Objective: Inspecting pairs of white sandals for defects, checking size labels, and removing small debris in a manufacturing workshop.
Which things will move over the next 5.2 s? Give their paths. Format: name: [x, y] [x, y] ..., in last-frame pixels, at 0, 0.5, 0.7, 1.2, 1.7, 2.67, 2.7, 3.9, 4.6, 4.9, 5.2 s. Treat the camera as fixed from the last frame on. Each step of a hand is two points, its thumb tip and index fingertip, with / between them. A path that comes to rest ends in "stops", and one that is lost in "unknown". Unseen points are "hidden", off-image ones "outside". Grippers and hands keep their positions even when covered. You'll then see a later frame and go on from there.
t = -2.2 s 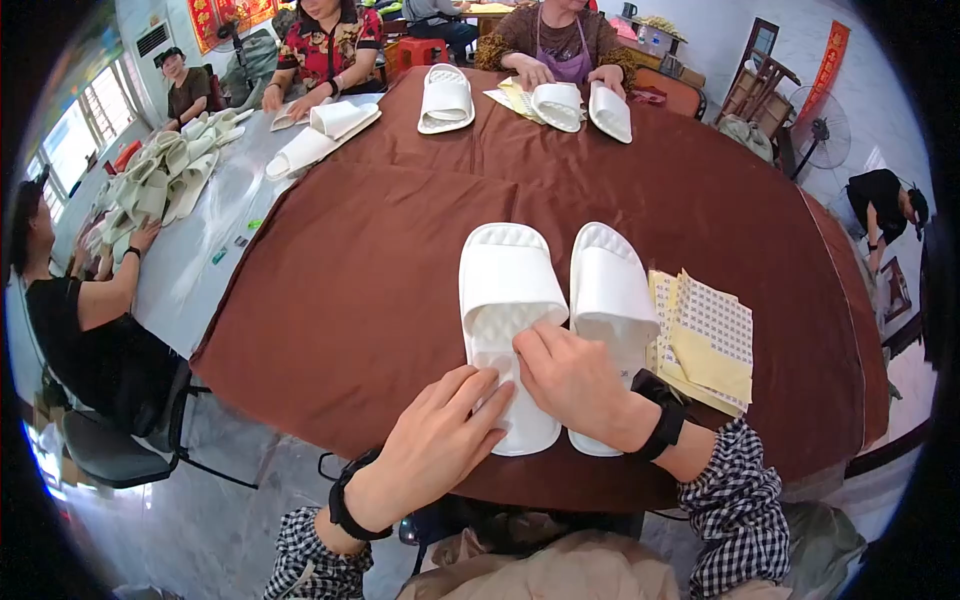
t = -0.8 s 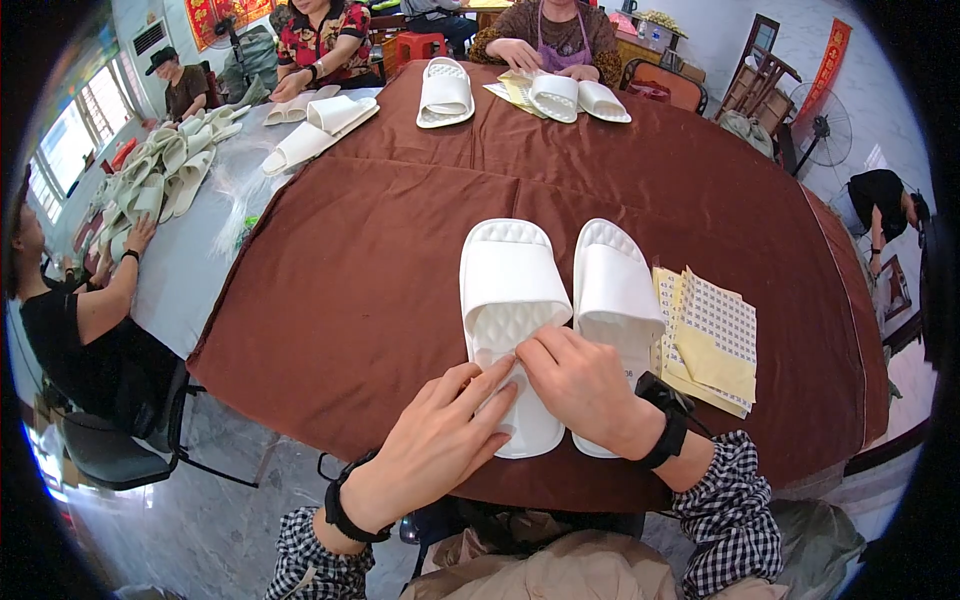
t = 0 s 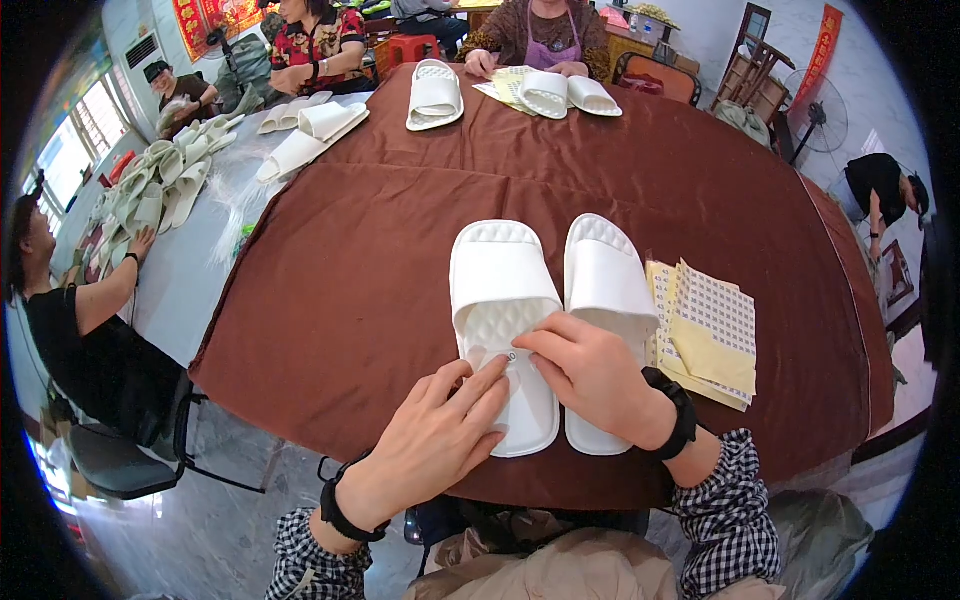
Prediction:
left hand: [496, 439]/[504, 382] [498, 437]/[508, 368] [499, 434]/[510, 366] [501, 432]/[507, 369] [499, 431]/[507, 369] [493, 428]/[503, 369] [493, 428]/[503, 369] [417, 521]/[424, 512] [431, 555]/[422, 509] [432, 556]/[424, 508] [440, 558]/[433, 513]
right hand: [539, 360]/[525, 347] [533, 367]/[524, 355] [532, 368]/[523, 356] [544, 376]/[524, 358] [543, 378]/[520, 358] [547, 384]/[524, 361] [547, 384]/[525, 361] [534, 371]/[510, 355] [524, 353]/[520, 350] [507, 346]/[506, 344] [502, 356]/[506, 352]

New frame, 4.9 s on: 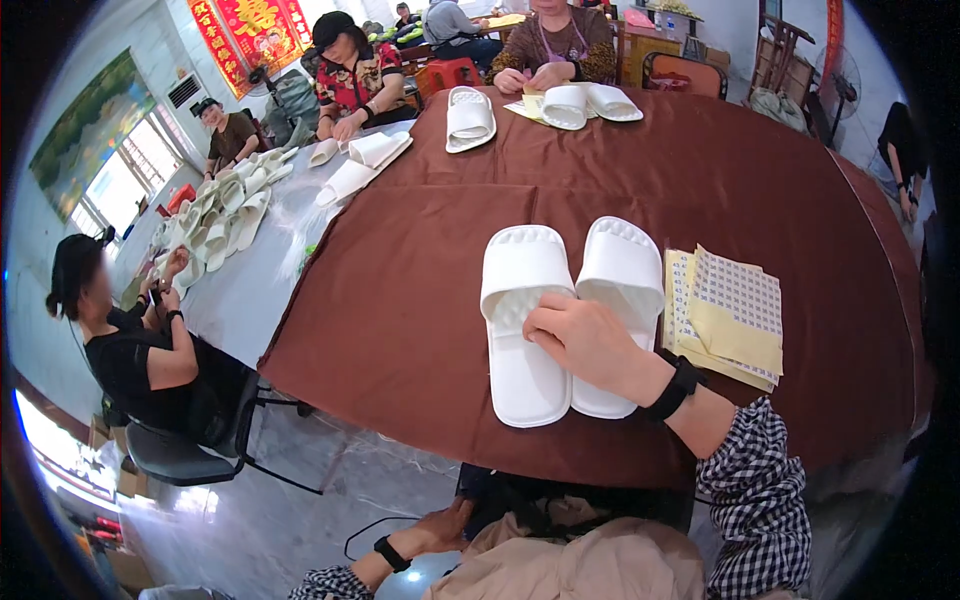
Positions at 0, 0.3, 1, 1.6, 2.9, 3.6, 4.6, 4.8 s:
left hand: [472, 547]/[470, 502] [479, 548]/[478, 506] [473, 394]/[488, 354] [508, 386]/[529, 344] [476, 378]/[507, 346] [503, 391]/[528, 347] stops
right hand: [535, 333]/[535, 332] [530, 342]/[534, 338] [542, 343]/[540, 335] [550, 340]/[539, 331] [528, 363]/[525, 347] [558, 371]/[545, 347] [564, 369]/[547, 346] [570, 370]/[548, 346]

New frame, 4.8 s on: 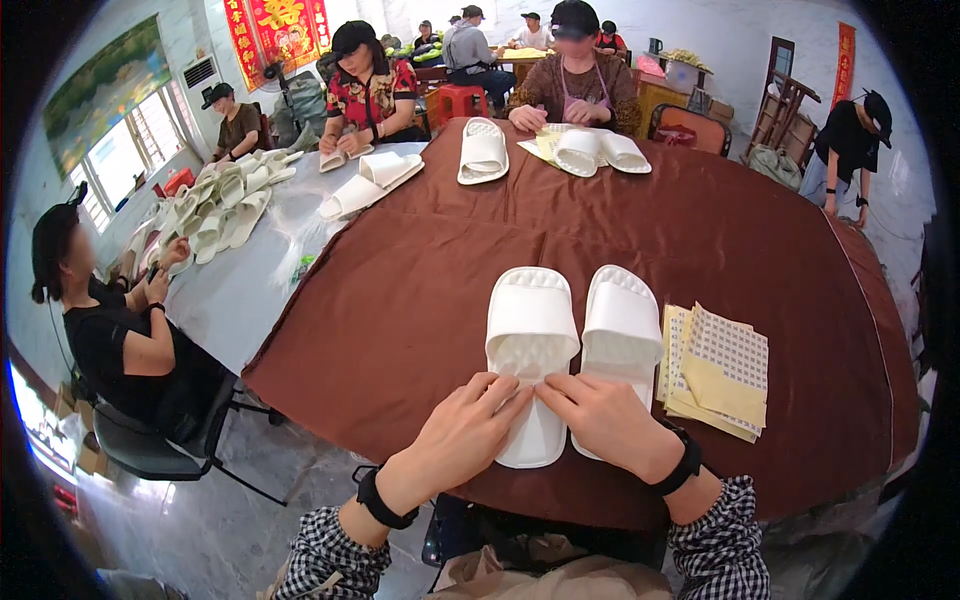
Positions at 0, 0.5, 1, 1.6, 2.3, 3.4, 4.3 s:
left hand: [504, 428]/[528, 387] [502, 426]/[527, 386] [500, 426]/[528, 385] [501, 424]/[528, 384] [501, 425]/[530, 384] [477, 417]/[508, 383] [480, 420]/[511, 385]
right hand: [565, 412]/[545, 387] [565, 408]/[545, 384] [566, 405]/[544, 385] [562, 407]/[543, 384] [560, 407]/[544, 386] [536, 403]/[534, 393] [542, 403]/[539, 393]

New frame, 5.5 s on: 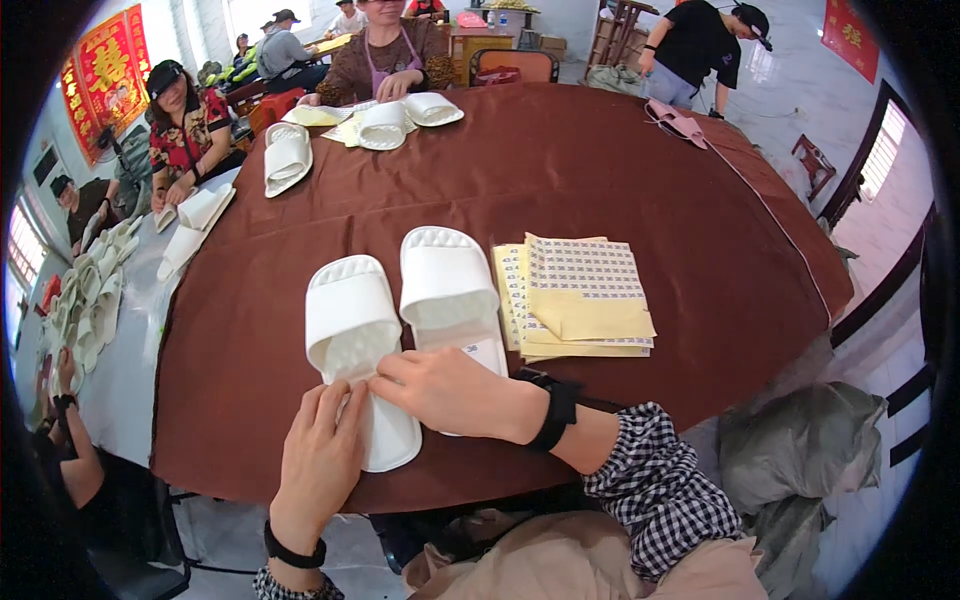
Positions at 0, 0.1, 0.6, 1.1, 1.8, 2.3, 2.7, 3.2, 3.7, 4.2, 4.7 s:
left hand: [352, 432]/[364, 387] [349, 433]/[358, 385] [359, 434]/[356, 391] [363, 435]/[368, 383] [361, 435]/[368, 386] [347, 436]/[360, 388] [344, 436]/[361, 389] [346, 435]/[360, 392] [312, 437]/[318, 418] [314, 364]/[318, 291] [364, 341]/[362, 281]
right hand: [404, 396]/[385, 382] [399, 397]/[384, 383] [414, 390]/[390, 377] [413, 390]/[388, 378] [416, 393]/[397, 381] [400, 395]/[388, 383] [397, 395]/[383, 381] [407, 394]/[390, 383] [399, 378]/[398, 364] [401, 348]/[409, 334] [497, 260]/[496, 246]

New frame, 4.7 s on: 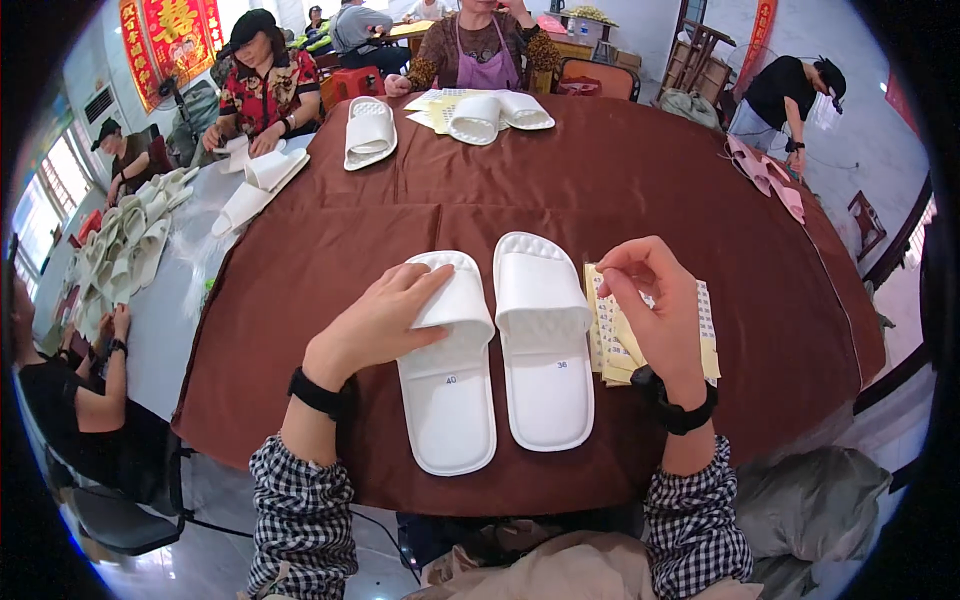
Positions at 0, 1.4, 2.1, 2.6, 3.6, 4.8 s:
left hand: [439, 336]/[446, 274] [497, 338]/[523, 298] [502, 327]/[530, 297] [501, 326]/[528, 295] [492, 317]/[518, 291] [447, 288]/[457, 267]
right hand: [602, 280]/[604, 267] [573, 395]/[558, 365] [483, 425]/[454, 382] [471, 422]/[452, 376] [475, 381]/[463, 375] [464, 377]/[467, 369]

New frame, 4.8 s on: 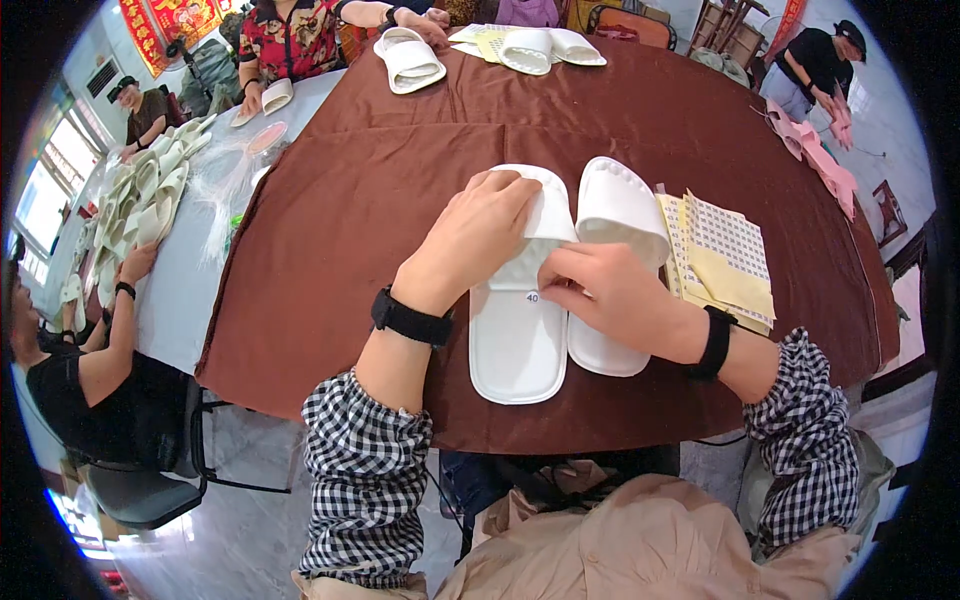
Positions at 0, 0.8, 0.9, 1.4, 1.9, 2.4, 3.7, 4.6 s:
right hand: [548, 299]/[551, 289] [565, 319]/[549, 308] [567, 318]/[550, 309] [568, 307]/[544, 300] [545, 285]/[535, 280] [552, 317]/[532, 304] [534, 303]/[534, 288] [782, 215]/[775, 208]

